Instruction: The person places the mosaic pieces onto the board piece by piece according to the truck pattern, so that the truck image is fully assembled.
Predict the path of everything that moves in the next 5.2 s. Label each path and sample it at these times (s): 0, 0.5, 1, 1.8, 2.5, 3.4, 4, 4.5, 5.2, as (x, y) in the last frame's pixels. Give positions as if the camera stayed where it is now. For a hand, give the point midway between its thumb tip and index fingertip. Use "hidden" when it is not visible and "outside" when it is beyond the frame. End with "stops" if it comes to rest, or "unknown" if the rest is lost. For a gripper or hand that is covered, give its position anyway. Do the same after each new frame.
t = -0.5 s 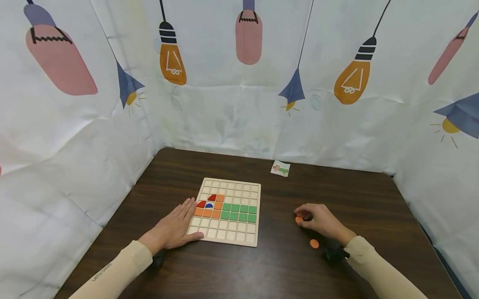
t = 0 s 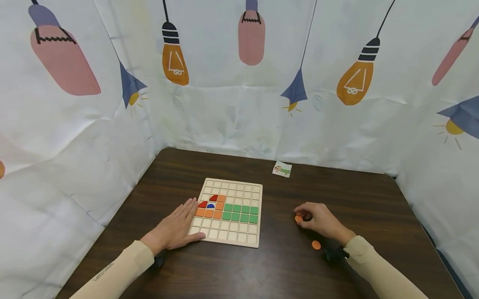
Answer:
round orange mosaic piece: (299, 218) (291, 215) (281, 214) (261, 209) (237, 211) (213, 219) (207, 221) stops
right hand: (290, 220) (282, 217) (273, 216) (251, 210) (226, 213) (200, 221) (194, 223) (194, 225) (199, 221)

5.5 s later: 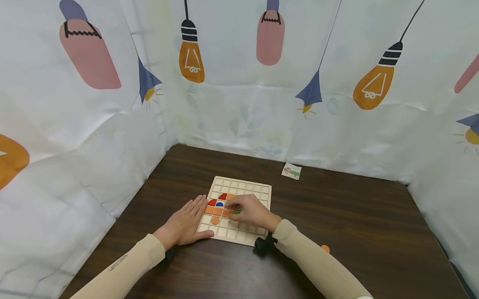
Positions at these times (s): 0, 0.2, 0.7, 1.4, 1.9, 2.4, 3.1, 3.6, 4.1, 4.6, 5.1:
round orange mosaic piece: (326, 249) (326, 249) (326, 249) (326, 249) (326, 249) (326, 249) (327, 248) (326, 248) (324, 246) (316, 238) (302, 231)
right hand: (218, 214) (227, 213) (245, 214) (275, 216) (294, 224) (309, 236) (317, 248) (318, 249) (316, 246) (308, 240) (294, 233)

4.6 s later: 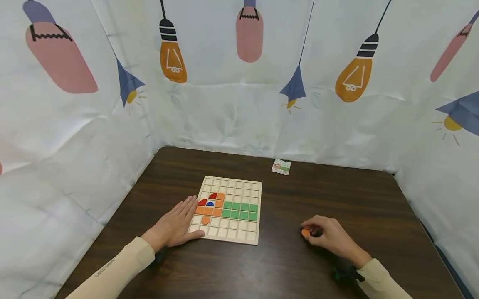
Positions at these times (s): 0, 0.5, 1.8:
round orange mosaic piece: (305, 233) (291, 226) (249, 223)
right hand: (297, 235) (283, 228) (240, 226)

